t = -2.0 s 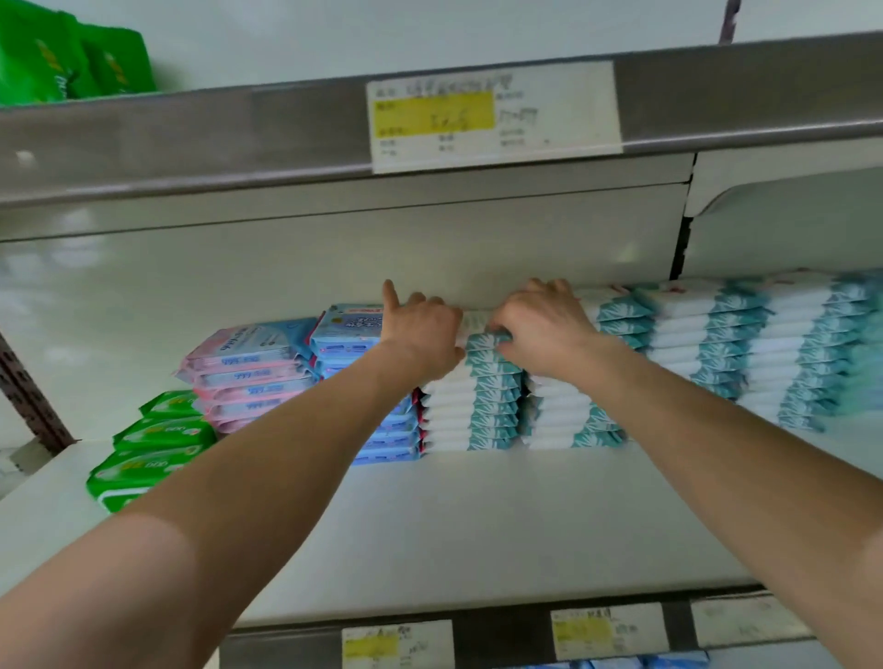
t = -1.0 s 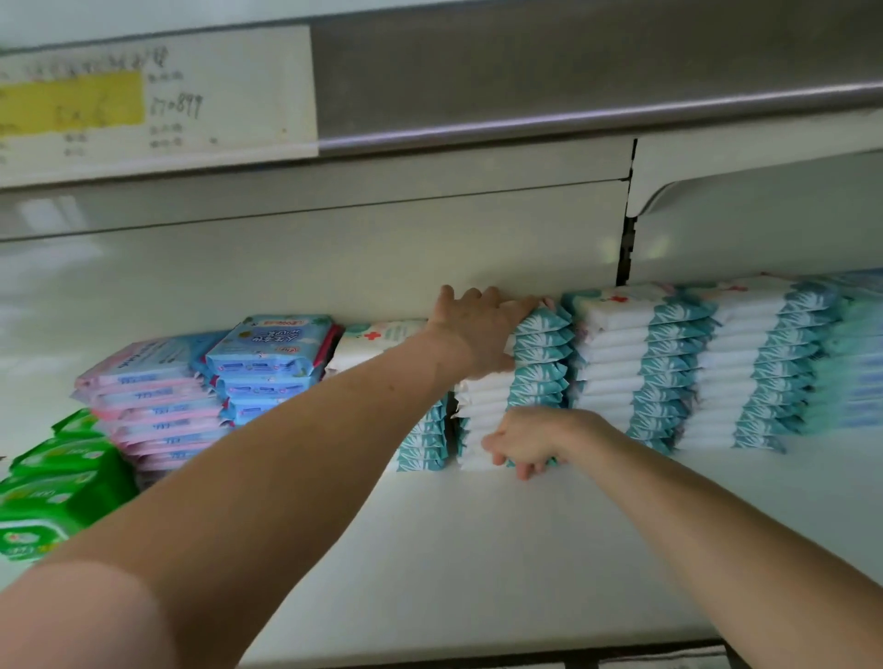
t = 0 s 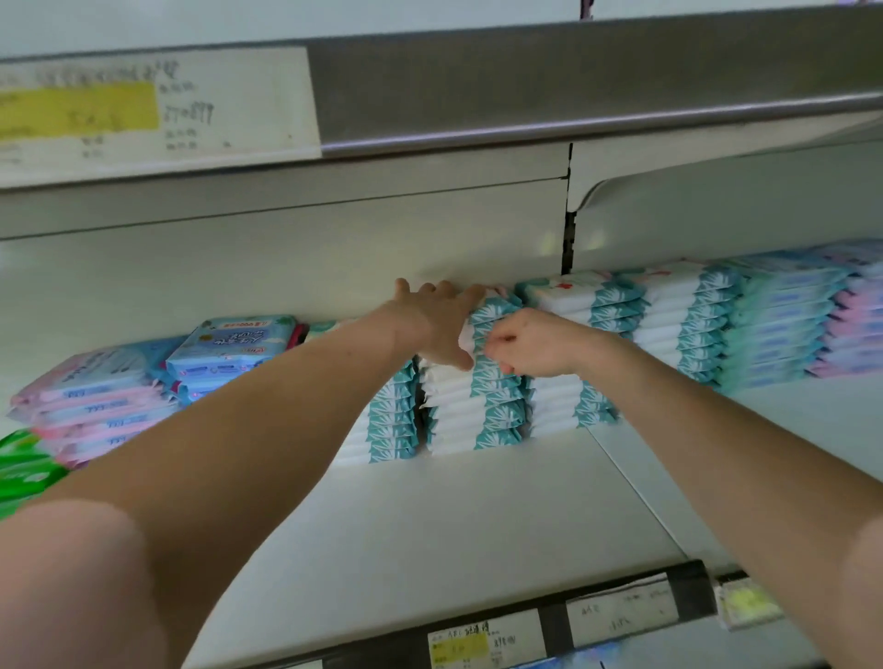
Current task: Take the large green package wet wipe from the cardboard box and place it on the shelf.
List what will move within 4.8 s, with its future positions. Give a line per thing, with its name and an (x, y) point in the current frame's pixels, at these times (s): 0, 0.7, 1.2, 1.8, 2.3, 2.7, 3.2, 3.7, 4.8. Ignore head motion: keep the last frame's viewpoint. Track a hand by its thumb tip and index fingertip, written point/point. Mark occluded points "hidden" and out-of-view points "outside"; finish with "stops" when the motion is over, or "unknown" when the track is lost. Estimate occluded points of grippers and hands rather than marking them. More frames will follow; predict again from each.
left hand: (473, 360)/(482, 278) (516, 330)/(516, 252) (586, 342)/(603, 264) (578, 341)/(581, 264) (566, 321)/(550, 276) (515, 331)/(505, 277) (511, 323)/(509, 282) (661, 295)/(648, 262) (667, 316)/(668, 252)
right hand: (489, 347)/(497, 365) (578, 346)/(573, 355) (607, 417)/(604, 438) (569, 389)/(566, 409) (578, 305)/(571, 322) (580, 295)/(564, 295) (583, 307)/(566, 294) (732, 273)/(715, 255) (670, 364)/(659, 382)

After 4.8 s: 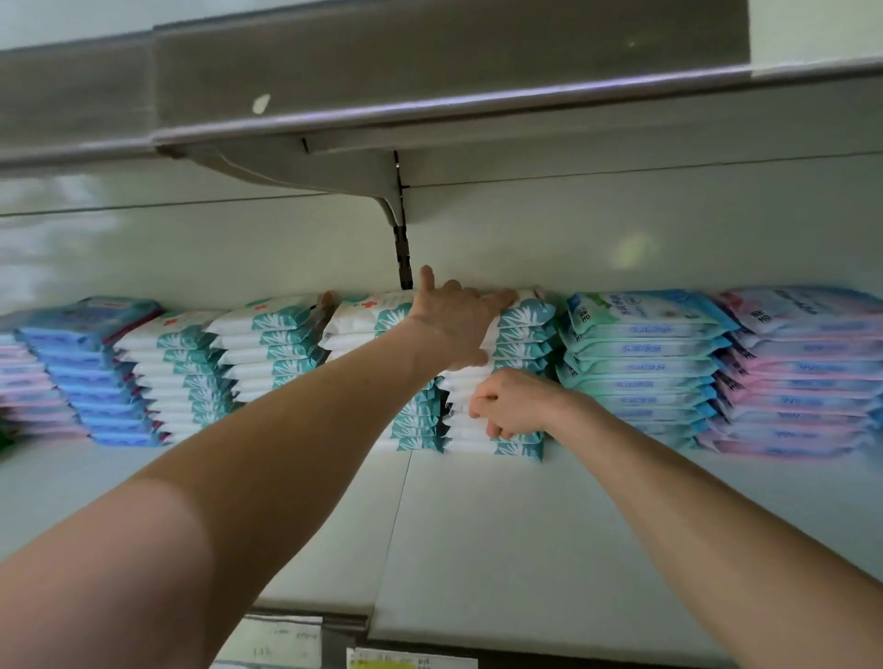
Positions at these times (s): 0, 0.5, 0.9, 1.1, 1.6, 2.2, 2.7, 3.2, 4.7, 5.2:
stack of mint-green and blue wipe packs: (642, 366) (642, 366) (642, 366) (642, 366) (642, 366) (632, 372) (632, 376) (609, 374) (605, 326) (605, 326)
stack of pink and blue wipe packs: (797, 372) (797, 372) (797, 372) (797, 372) (797, 372) (797, 372) (797, 372) (797, 372) (838, 381) (817, 381)
left hand: (491, 351)/(512, 280) (489, 351)/(512, 282) (481, 341)/(496, 277) (486, 335)/(490, 300) (637, 343)/(656, 284) (638, 350)/(660, 288) (636, 352)/(660, 285) (612, 358)/(635, 290) (835, 353)/(853, 294) (808, 326)/(835, 290)
right hand: (487, 404)/(477, 422) (507, 466)/(510, 487) (509, 355)/(500, 356) (497, 343)/(494, 341) (717, 416)/(696, 427) (638, 435)/(635, 453) (671, 446)/(663, 441) (653, 449)/(646, 455) outside (862, 336)/(819, 358)

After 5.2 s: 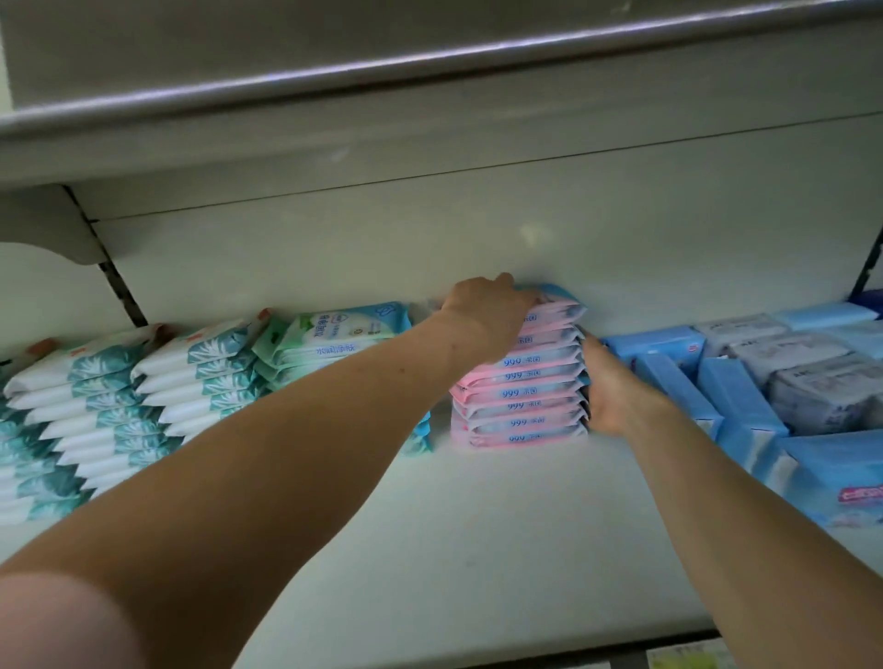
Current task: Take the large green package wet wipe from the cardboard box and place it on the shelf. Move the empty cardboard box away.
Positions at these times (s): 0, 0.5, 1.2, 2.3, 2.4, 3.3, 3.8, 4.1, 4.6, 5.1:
stack of pink and blue wipe packs: (521, 372) (491, 373) (485, 373) (469, 372) (469, 372) (469, 372) (469, 372) (469, 372) hidden hidden
left hand: (509, 323)/(534, 286) (485, 323)/(508, 293) (468, 334)/(457, 288) (340, 357)/(339, 326) (342, 356)/(343, 324) (207, 356)/(217, 327) (206, 373)/(207, 326) (105, 435)/(102, 373) outside unknown
right hand: (566, 324)/(550, 346) (542, 320)/(518, 353) (512, 299)/(503, 302) (471, 332)/(443, 306) (466, 329)/(438, 304) (354, 337)/(305, 327) (344, 346)/(313, 322) (220, 420)/(224, 383) outside unknown

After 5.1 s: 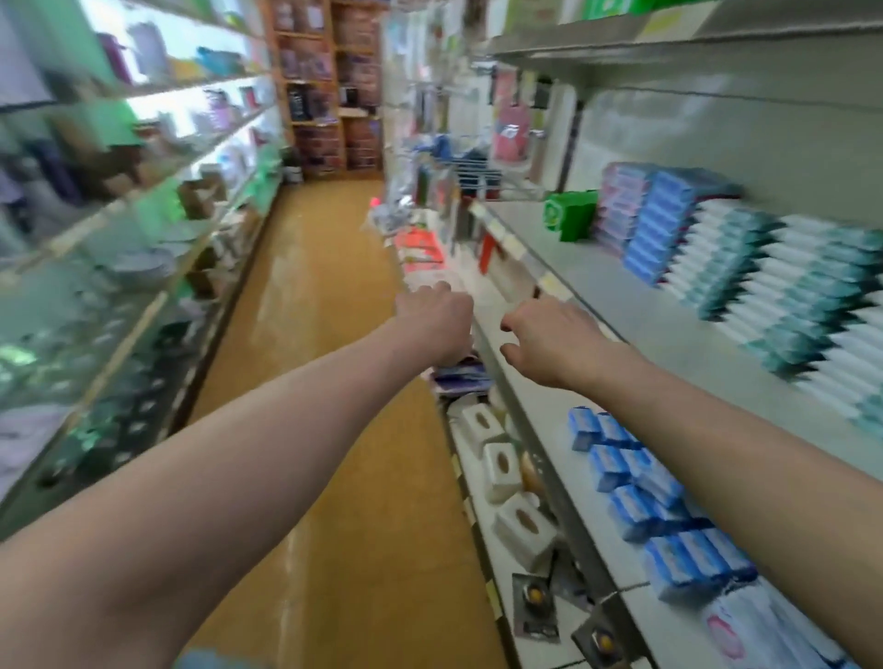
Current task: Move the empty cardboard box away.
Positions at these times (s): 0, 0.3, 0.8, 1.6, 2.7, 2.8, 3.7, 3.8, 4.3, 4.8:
open red cardboard box: hidden outside outside outside (175, 604) (216, 548) (309, 296) (312, 281) (317, 218) (314, 185)
left hand: (470, 331)/(464, 306) (325, 406)/(313, 374) outside outside outside (142, 616)/(129, 613) (280, 284)/(272, 281) (283, 267)/(276, 265) (300, 198)/(294, 198) (299, 165)/(294, 164)
right hand: (506, 333)/(506, 323) (343, 410)/(349, 393) outside outside (197, 637)/(205, 624) (236, 575)/(242, 562) (319, 286)/(325, 283) (320, 269)/(326, 267) (325, 201)/(328, 200) (319, 168)/(321, 168)

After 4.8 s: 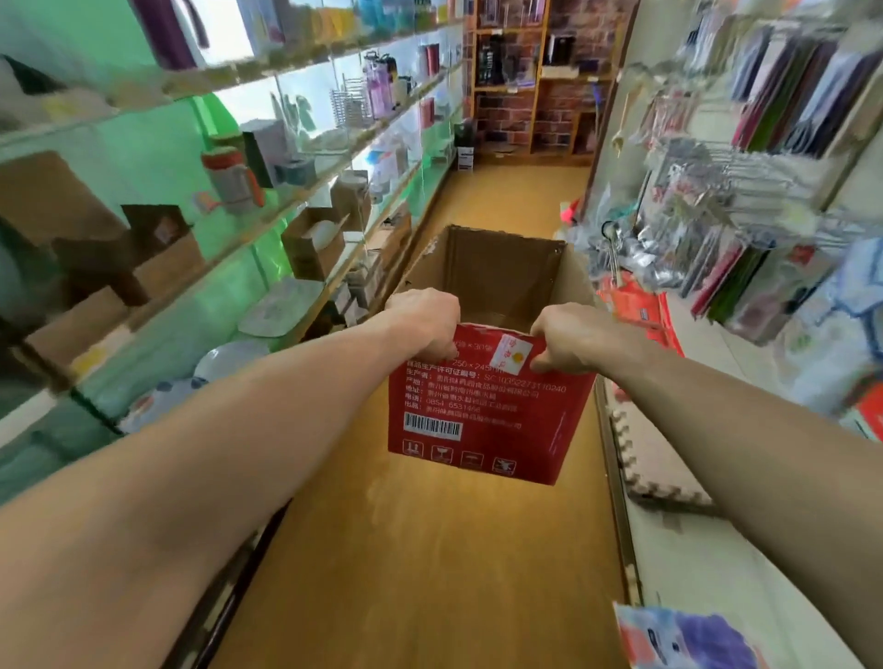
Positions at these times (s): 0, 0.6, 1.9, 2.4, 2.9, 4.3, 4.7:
open red cardboard box: (493, 348) (503, 197) (494, 111) (499, 98) (511, 94) (539, 128) (544, 136)
left hand: (464, 348)/(451, 336) (485, 205)/(477, 204) (482, 121)/(477, 121) (489, 109)/(484, 108) (500, 106)/(496, 105) (526, 131)/(523, 132) (533, 139)/(530, 138)
right hand: (524, 364)/(530, 351) (521, 208)/(522, 204) (502, 122)/(503, 121) (501, 108)/(505, 107) (509, 105)/(515, 103) (527, 132)/(532, 133) (533, 140)/(536, 141)

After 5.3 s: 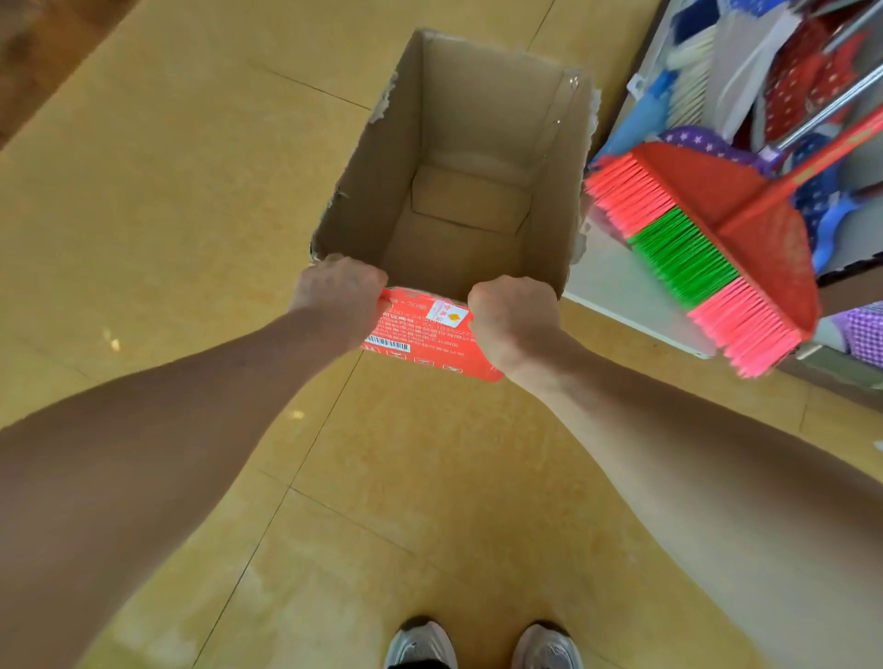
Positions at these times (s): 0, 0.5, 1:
open red cardboard box: (462, 207) (480, 224) (480, 230)
left hand: (389, 285)/(371, 288) (417, 288)/(403, 286) (412, 300)/(404, 293)
right hand: (448, 326)/(478, 309) (466, 322)/(487, 307) (494, 323)/(490, 320)

